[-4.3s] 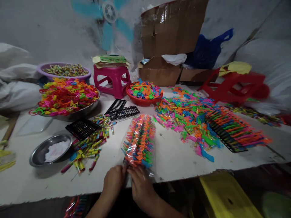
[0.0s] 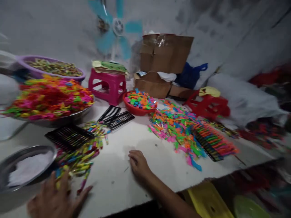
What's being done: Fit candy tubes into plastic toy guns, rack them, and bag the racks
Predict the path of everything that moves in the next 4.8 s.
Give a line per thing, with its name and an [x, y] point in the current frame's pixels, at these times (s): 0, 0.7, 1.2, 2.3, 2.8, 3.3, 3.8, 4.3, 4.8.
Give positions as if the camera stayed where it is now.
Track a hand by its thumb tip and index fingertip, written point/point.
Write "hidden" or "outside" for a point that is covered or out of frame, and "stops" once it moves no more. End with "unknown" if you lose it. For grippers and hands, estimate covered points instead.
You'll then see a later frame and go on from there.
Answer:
black plastic rack: [121, 120] [121, 120] [122, 121] [138, 171] [130, 185] stops
red basket of toy guns: [140, 103] [140, 103] [140, 103] [140, 103] [140, 103] [142, 103] [145, 112] [149, 127] [149, 127]
pink toy gun: hidden hidden hidden hidden hidden [140, 148] [145, 155] [145, 155] [148, 157]
right hand: [133, 159]/[129, 156] [149, 138]/[146, 135] [127, 123]/[123, 119] [144, 141]/[145, 134] [147, 125]/[147, 127] [152, 108]/[150, 109] unknown

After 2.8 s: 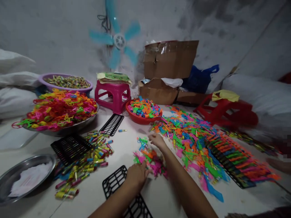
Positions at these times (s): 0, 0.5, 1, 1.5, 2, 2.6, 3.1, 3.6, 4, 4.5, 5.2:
red basket of toy guns: [144, 111] [144, 110] [146, 120] [149, 138] stops
pink toy gun: hidden [140, 161] [143, 172] [142, 178] [142, 181] [83, 191] [99, 180] [92, 180] [106, 172] [103, 176] [112, 175]
blue and green toy gun: [143, 143] [143, 143] [143, 143] [143, 143] [143, 143] [134, 169] [134, 183] [137, 176] [122, 161] [122, 168] [124, 171]
left hand: [149, 169]/[146, 164] [140, 174]/[144, 171] [139, 174]/[143, 170] [132, 173]/[137, 162] [132, 180]/[135, 180] [87, 195]/[90, 190] [102, 187]/[102, 184] [101, 180]/[100, 179] [109, 174]/[110, 171] [106, 178]/[107, 178] [103, 182]/[103, 174]
right hand: [148, 135]/[148, 136] [154, 116]/[153, 116] unknown

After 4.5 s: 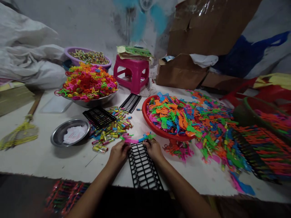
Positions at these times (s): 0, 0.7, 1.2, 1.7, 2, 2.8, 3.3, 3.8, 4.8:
pink toy gun: [130, 140] [140, 141] stops
orange toy gun: hidden hidden hidden [114, 155] [126, 159] [127, 152] [134, 143] [138, 150] [136, 141]
pink toy gun: hidden hidden [183, 155] [183, 155] [173, 152] [150, 147] [157, 145] [153, 144] [148, 140]
left hand: [129, 144]/[129, 144] [127, 147]/[126, 141] [148, 165]/[161, 155] [113, 159]/[113, 156] [115, 157]/[120, 151] [131, 149]/[134, 147] [133, 150]/[132, 153] [134, 151]/[135, 151] [134, 145]/[134, 145]
right hand: [144, 141]/[142, 141] [157, 148]/[155, 143] [158, 175]/[148, 171] [187, 147]/[183, 142] [177, 149]/[170, 143] [150, 151]/[146, 146] [153, 147]/[151, 146] [152, 146]/[150, 145] [149, 146]/[147, 147]

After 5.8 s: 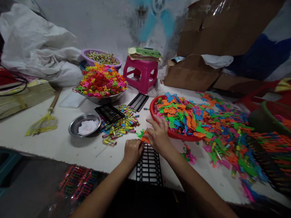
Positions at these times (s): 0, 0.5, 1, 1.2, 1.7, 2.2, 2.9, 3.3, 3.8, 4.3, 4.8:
green toy gun: [186, 156] [186, 156] [175, 171] [154, 159] [148, 162] [149, 146] [135, 150] [132, 158] [150, 186] [153, 157] [167, 149]
pink toy gun: [191, 157] [191, 157] [184, 163] [167, 159] [158, 165] [155, 152] [145, 153] [144, 160] [146, 199] [147, 152] [159, 147]
yellow candy tube: hidden hidden hidden hidden hidden [112, 140] [119, 153] [121, 158] [136, 174] [141, 162] [140, 158]
left hand: [143, 143]/[141, 145] [143, 145]/[140, 142] [160, 168]/[163, 154] [159, 163]/[159, 163] [149, 162]/[148, 171] [112, 145]/[115, 139] [123, 154]/[121, 144] [133, 155]/[129, 164] [147, 178]/[142, 182] [143, 162]/[144, 157] [140, 160]/[142, 158]
right hand: [144, 133]/[145, 134] [155, 138]/[155, 132] [175, 159]/[179, 161] [166, 161]/[170, 161] [154, 163]/[154, 165] [150, 153]/[151, 151] [142, 154]/[143, 157] [147, 160]/[143, 165] [146, 191]/[140, 173] [149, 155]/[148, 155] [163, 150]/[161, 150]

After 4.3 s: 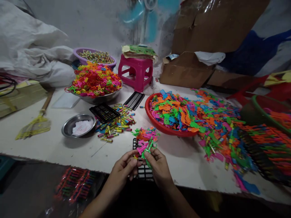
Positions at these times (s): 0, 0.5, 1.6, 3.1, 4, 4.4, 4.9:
pink toy gun: [151, 134] [151, 134] [151, 134] [166, 141] [155, 146] [149, 152] [144, 166]
green toy gun: [148, 153] [162, 144] [152, 154] [153, 160] [152, 157] stops
pink toy gun: [143, 148] [155, 143] [147, 150] [154, 151] stops
yellow candy tube: [136, 158] [136, 155] [142, 162] [144, 160] [144, 156] stops
left hand: [138, 158]/[140, 153] [136, 156]/[138, 155] [147, 164]/[147, 161] [146, 164]/[149, 155] [150, 141]/[145, 133] [142, 144]/[138, 143] [141, 156]/[142, 150]
right hand: [144, 151]/[143, 152] [158, 146]/[156, 145] [148, 156]/[145, 157] [175, 133]/[177, 139] [165, 139]/[162, 140] [160, 137]/[159, 141] [147, 157]/[143, 153]

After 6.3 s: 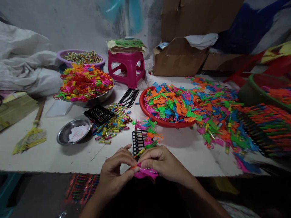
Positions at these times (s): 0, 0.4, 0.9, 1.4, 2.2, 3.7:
orange toy gun: [154, 136] [154, 136] [153, 139] [126, 146] [121, 135] [137, 128]
pink toy gun: [146, 173] [151, 162] [181, 137] [158, 131] [145, 131] [148, 130]
left hand: [136, 166]/[136, 167] [142, 157]/[139, 157] [145, 137]/[146, 138] [128, 145]/[129, 140] [127, 139]/[127, 138] [135, 133]/[136, 125]
right hand: [139, 164]/[136, 166] [148, 170]/[145, 162] [173, 141]/[172, 140] [153, 135]/[154, 134] [147, 134]/[145, 133] [141, 125]/[135, 126]

